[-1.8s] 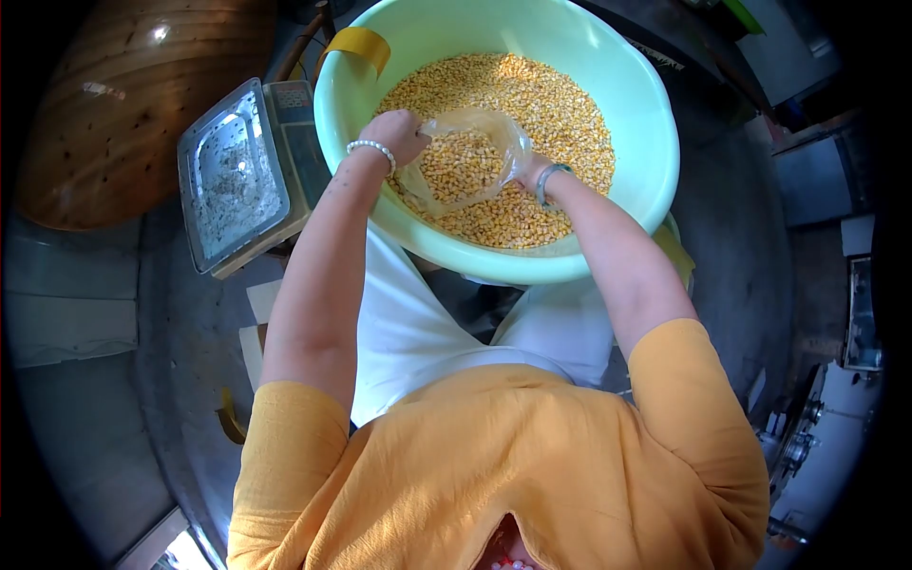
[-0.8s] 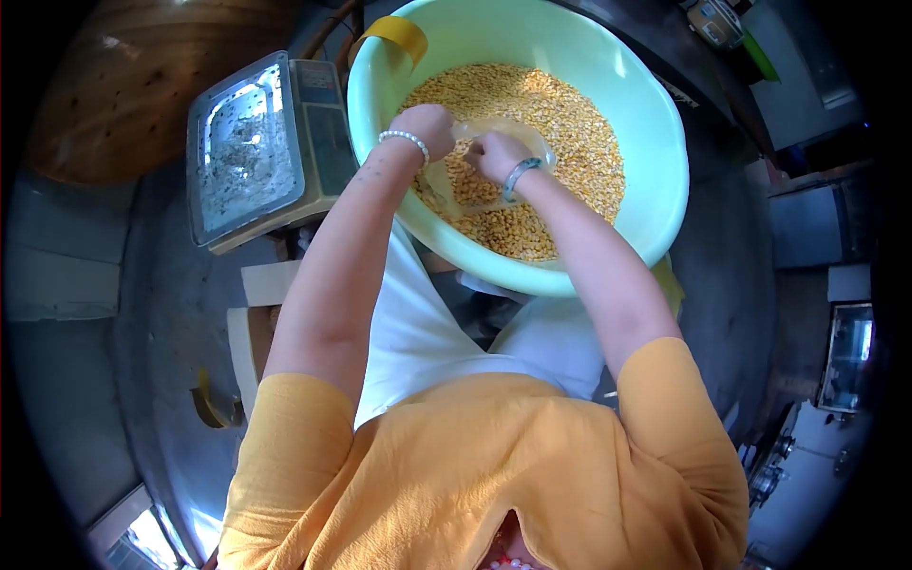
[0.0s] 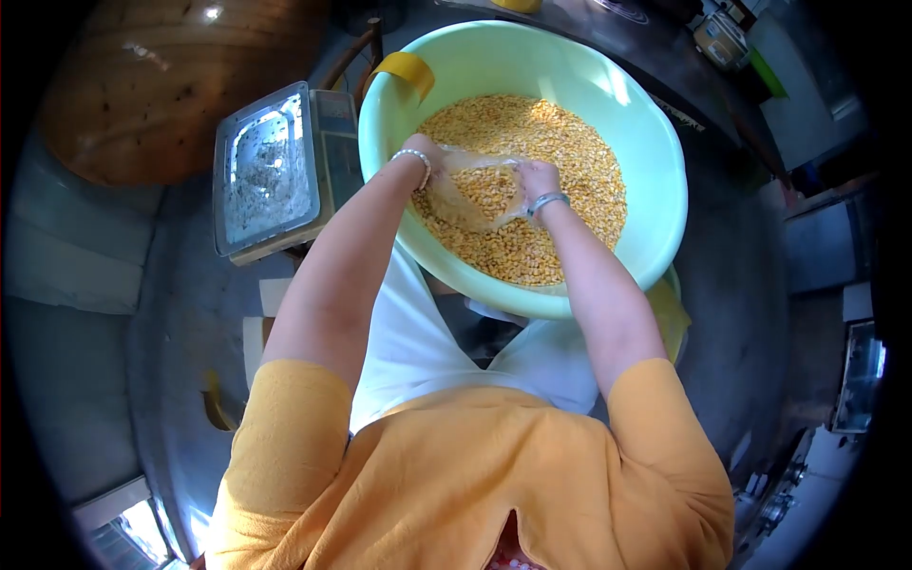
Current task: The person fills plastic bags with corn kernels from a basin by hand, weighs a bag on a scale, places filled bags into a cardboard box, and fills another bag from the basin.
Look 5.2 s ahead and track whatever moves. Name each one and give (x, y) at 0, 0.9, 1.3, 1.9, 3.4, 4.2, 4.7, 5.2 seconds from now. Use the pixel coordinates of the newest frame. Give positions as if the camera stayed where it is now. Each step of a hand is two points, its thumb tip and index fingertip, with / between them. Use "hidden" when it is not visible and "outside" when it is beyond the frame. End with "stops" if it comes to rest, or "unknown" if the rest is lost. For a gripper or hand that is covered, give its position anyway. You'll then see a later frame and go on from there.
clear plastic bag of corn kernels: (477, 190) (478, 153) (387, 99) (242, 140) (246, 157) stops
left hand: (438, 159)/(445, 168) (426, 118)/(433, 123) (295, 61)/(301, 82) (184, 157)/(193, 162) (251, 211)/(240, 197) (463, 215)/(451, 213) (465, 221)/(445, 217) (463, 231)/(453, 212)
right hand: (517, 163)/(512, 173) (525, 103)/(513, 107) (416, 15)/(402, 22) (233, 75)/(231, 84) (251, 122)/(247, 120) (530, 155)/(522, 150) (512, 171)/(504, 170) (533, 150)/(525, 149)

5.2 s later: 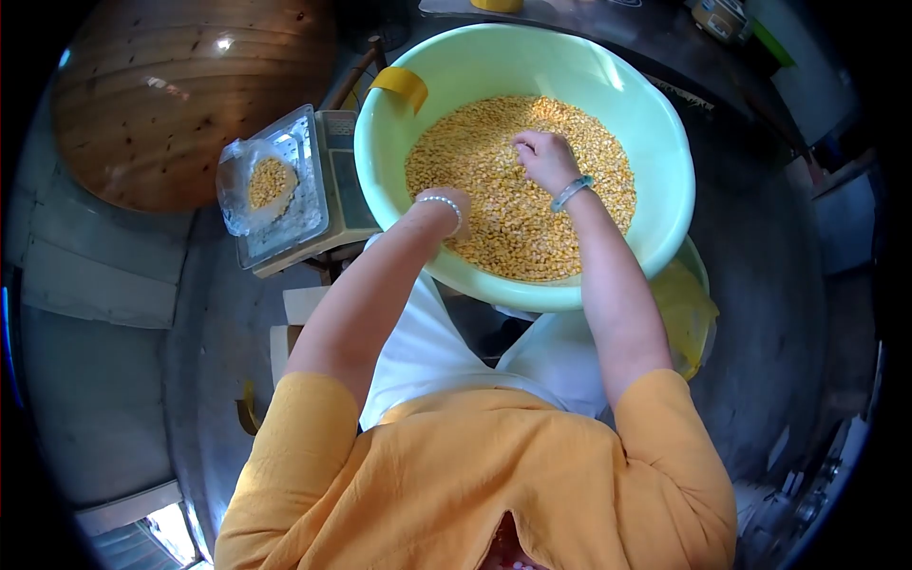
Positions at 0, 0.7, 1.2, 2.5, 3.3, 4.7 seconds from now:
left hand: (463, 231)/(453, 214) (470, 264)/(464, 245) (474, 245)/(466, 236) (480, 265)/(469, 248) (476, 250)/(463, 244) (460, 160)/(463, 175)
right hand: (518, 144)/(512, 144) (510, 164)/(504, 165) (507, 170)/(504, 171) (503, 181)/(500, 183) (502, 187)/(501, 190) (503, 199)/(504, 201)

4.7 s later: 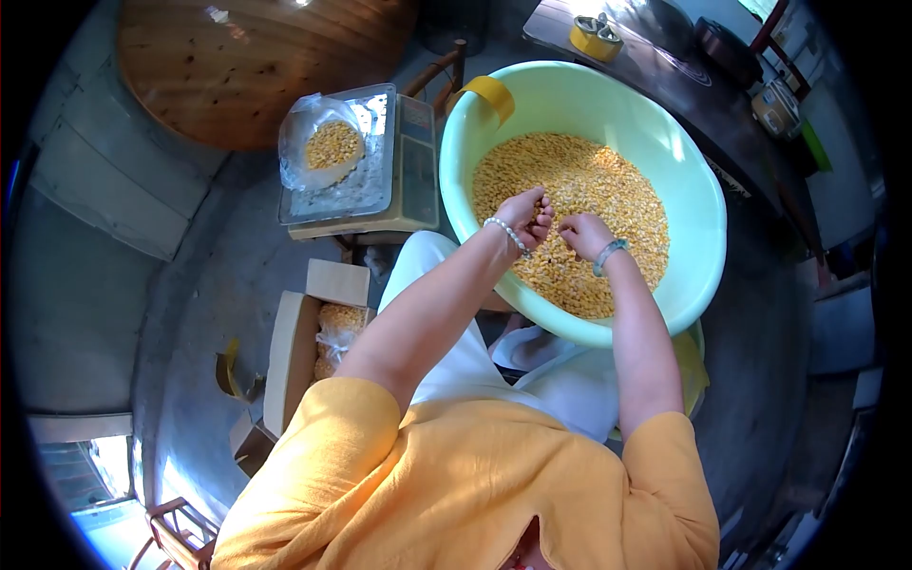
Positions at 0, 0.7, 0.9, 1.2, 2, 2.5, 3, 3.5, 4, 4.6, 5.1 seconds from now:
left hand: (540, 186)/(541, 201) (319, 122)/(321, 130) (307, 126)/(312, 127) (301, 120)/(313, 123) (543, 258)/(532, 248) (549, 245)/(538, 238) (548, 247)/(538, 240) (537, 262)/(531, 246) (522, 193)/(515, 164) (530, 197)/(516, 191) (550, 174)/(549, 192)
right hand: (563, 233)/(561, 234) (563, 235)/(559, 240) (564, 237)/(562, 240) (563, 237)/(559, 241) (563, 231)/(560, 235) (556, 237)/(552, 238) (547, 274)/(541, 272) (558, 264)/(549, 261) (558, 235)/(554, 230) (543, 259)/(538, 256) (546, 253)/(541, 254)

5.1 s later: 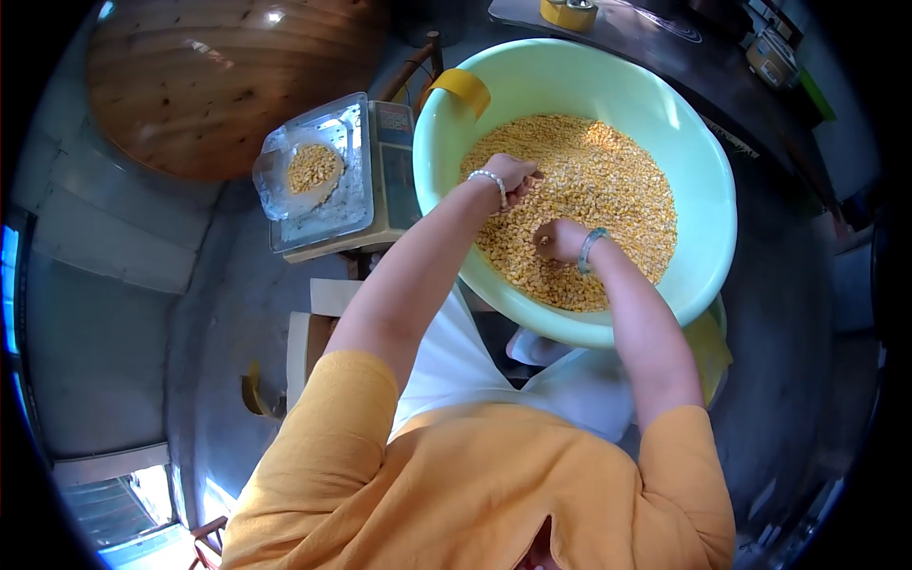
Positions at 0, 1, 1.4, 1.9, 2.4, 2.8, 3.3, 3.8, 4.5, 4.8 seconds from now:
left hand: (533, 164)/(535, 184) (259, 151)/(276, 153) (272, 237)/(279, 236) (359, 276)/(363, 278) (298, 255)/(306, 258) (262, 213)/(280, 230) (264, 202)/(283, 224) (259, 183)/(263, 188) (264, 180)/(243, 184) (284, 145)/(288, 146)

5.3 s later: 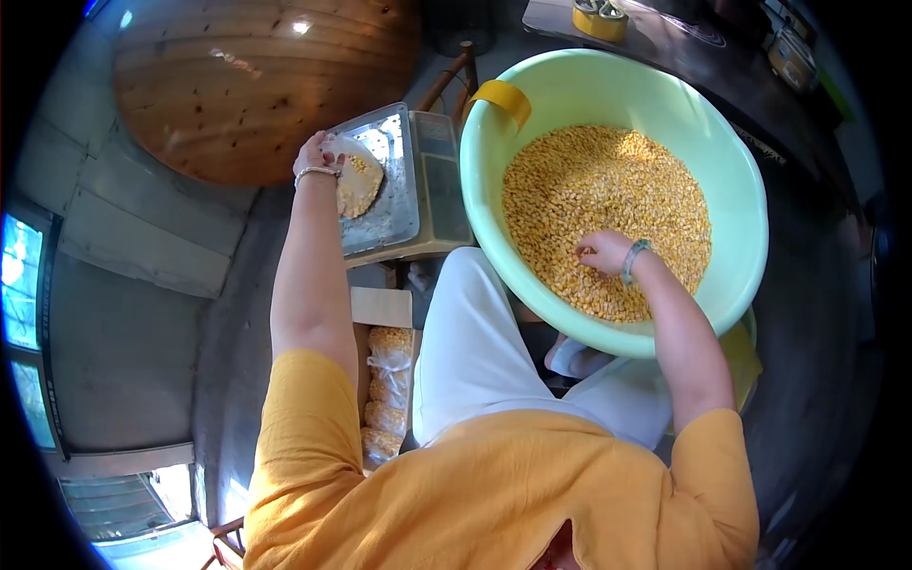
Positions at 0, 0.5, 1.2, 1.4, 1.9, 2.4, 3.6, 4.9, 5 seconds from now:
clear plastic bag of corn kernels: (353, 180) (340, 162) (568, 209) (569, 232) (562, 229) (561, 230) (567, 245) (580, 255) (579, 254)
left hand: (321, 132)/(323, 138) (316, 81)/(320, 86) (578, 147)/(570, 150) (590, 186)/(583, 191) (590, 173)/(578, 166) (559, 203)/(549, 193) (591, 200)/(590, 195) (583, 237)/(586, 232) (579, 223)/(581, 219)
right hand: (583, 260)/(581, 259) (585, 257)/(582, 255) (633, 170)/(629, 163) (609, 198)/(608, 167) (576, 213)/(564, 212) (594, 196)/(582, 202) (578, 221)/(579, 232) (591, 209)/(579, 222) (591, 214)/(579, 219)

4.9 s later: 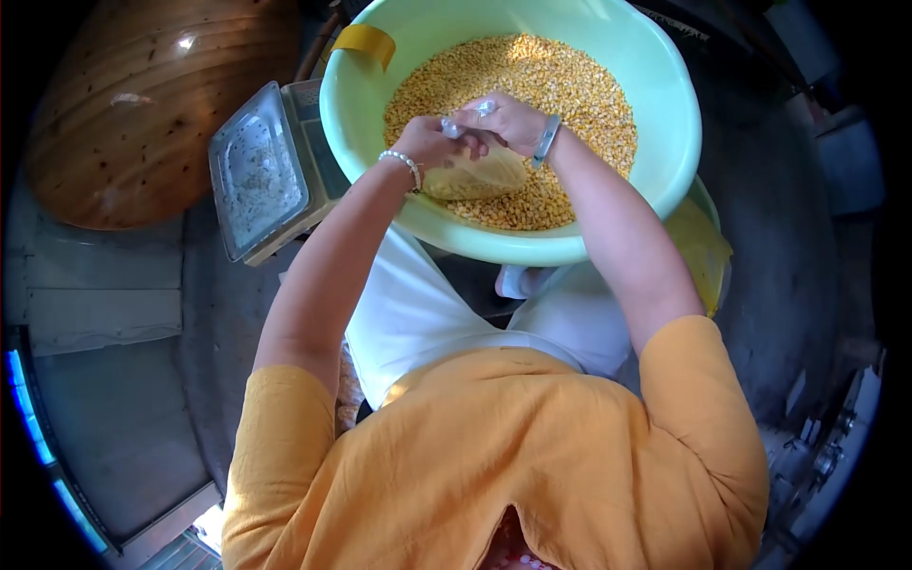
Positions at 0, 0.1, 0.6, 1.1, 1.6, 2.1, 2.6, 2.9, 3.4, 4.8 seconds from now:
clear plastic bag of corn kernels: (473, 170) (473, 168) (471, 167) (475, 163) (475, 171) (474, 176) (478, 172) (481, 172) (474, 174) (220, 311)
left hand: (466, 148)/(468, 143) (459, 136)/(460, 131) (448, 127)/(460, 128) (443, 120)/(444, 118) (422, 135)/(418, 142) (413, 138)/(414, 139) (465, 126)/(467, 112) (467, 157)/(458, 137) (484, 155)/(476, 148) (184, 280)/(191, 276)
right hand: (457, 116)/(452, 134) (460, 121)/(452, 131) (466, 126)/(463, 124) (458, 117)/(452, 111) (484, 147)/(484, 143) (484, 146)/(488, 146) (465, 133)/(470, 142) (462, 128)/(470, 139) (464, 124)/(472, 134) (518, 77)/(509, 84)

